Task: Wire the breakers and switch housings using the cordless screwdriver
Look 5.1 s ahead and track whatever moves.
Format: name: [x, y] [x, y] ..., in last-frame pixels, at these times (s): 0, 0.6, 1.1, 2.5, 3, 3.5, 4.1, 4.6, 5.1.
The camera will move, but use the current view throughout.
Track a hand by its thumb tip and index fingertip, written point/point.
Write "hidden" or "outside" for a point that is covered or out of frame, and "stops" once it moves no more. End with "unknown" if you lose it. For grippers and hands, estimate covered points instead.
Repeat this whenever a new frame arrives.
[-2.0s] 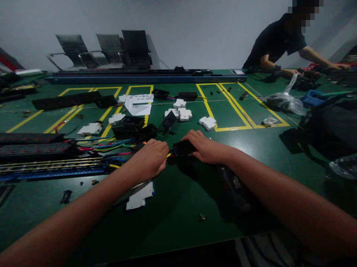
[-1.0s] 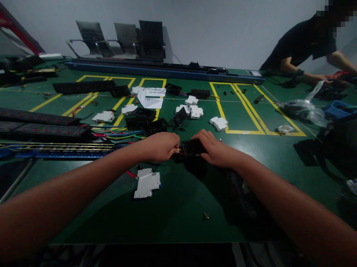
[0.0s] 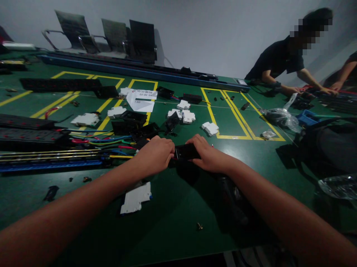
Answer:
black cordless screwdriver: [233, 199] [233, 199] [233, 199] [289, 209] [288, 205] [293, 198] [303, 196] [313, 200] [319, 192]
black switch housing with yellow wire: [186, 152] [184, 150] [183, 151] [187, 167] stops
left hand: [173, 154]/[172, 156] [172, 151]/[171, 155] [172, 150]/[171, 151] [186, 160]/[185, 154] [182, 153]/[176, 144] [175, 141]/[171, 134] [163, 131]/[155, 126] [153, 130]/[149, 121] [167, 145]/[155, 128]
right hand: [194, 159]/[187, 147] [193, 158]/[186, 147] [195, 158]/[186, 147] [259, 208]/[258, 194] [250, 209]/[241, 196] [250, 206]/[240, 197] [252, 207]/[241, 193] [250, 210]/[241, 190] [261, 204]/[251, 187]

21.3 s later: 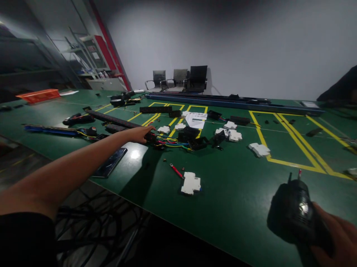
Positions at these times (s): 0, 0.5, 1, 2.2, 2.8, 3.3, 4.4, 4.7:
black cordless screwdriver: hidden hidden [304, 214] [300, 211] [323, 232] stops
black power socket strip with wires: [127, 132] [127, 133] [129, 135] [145, 142] [148, 143] [148, 144] [145, 142] [145, 142]
black switch housing with blue and green wires: [218, 138] [220, 140] [219, 141] [243, 162] [240, 165] [239, 165] [243, 164] [243, 164]
white circuit breaker: [191, 183] [191, 183] [191, 183] [191, 183] [191, 183] [191, 184] [209, 182] [209, 182]
left hand: [146, 142]/[156, 133] [150, 140]/[156, 135] [150, 145]/[158, 139] [179, 155]/[188, 148] [196, 160]/[199, 159] [197, 159]/[198, 158] [195, 163]/[198, 162] [195, 163]/[197, 162]

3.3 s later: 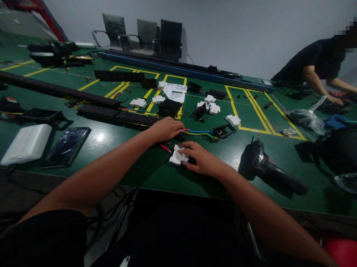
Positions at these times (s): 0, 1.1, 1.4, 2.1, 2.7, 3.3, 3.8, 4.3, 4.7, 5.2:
white circuit breaker: [178, 155] [195, 150] [195, 150] [195, 153] [194, 151] [193, 120] [185, 119] stops
white circuit breaker: [214, 108] [214, 108] [214, 108] [214, 108] [214, 108] [214, 108] [214, 108] [214, 112] [214, 116] [199, 134]
right hand: [185, 163]/[177, 152] [199, 157]/[200, 154] [199, 156]/[203, 154] [202, 156]/[202, 153] [198, 155]/[199, 153] [197, 124]/[196, 122] [217, 107]/[221, 105] unknown

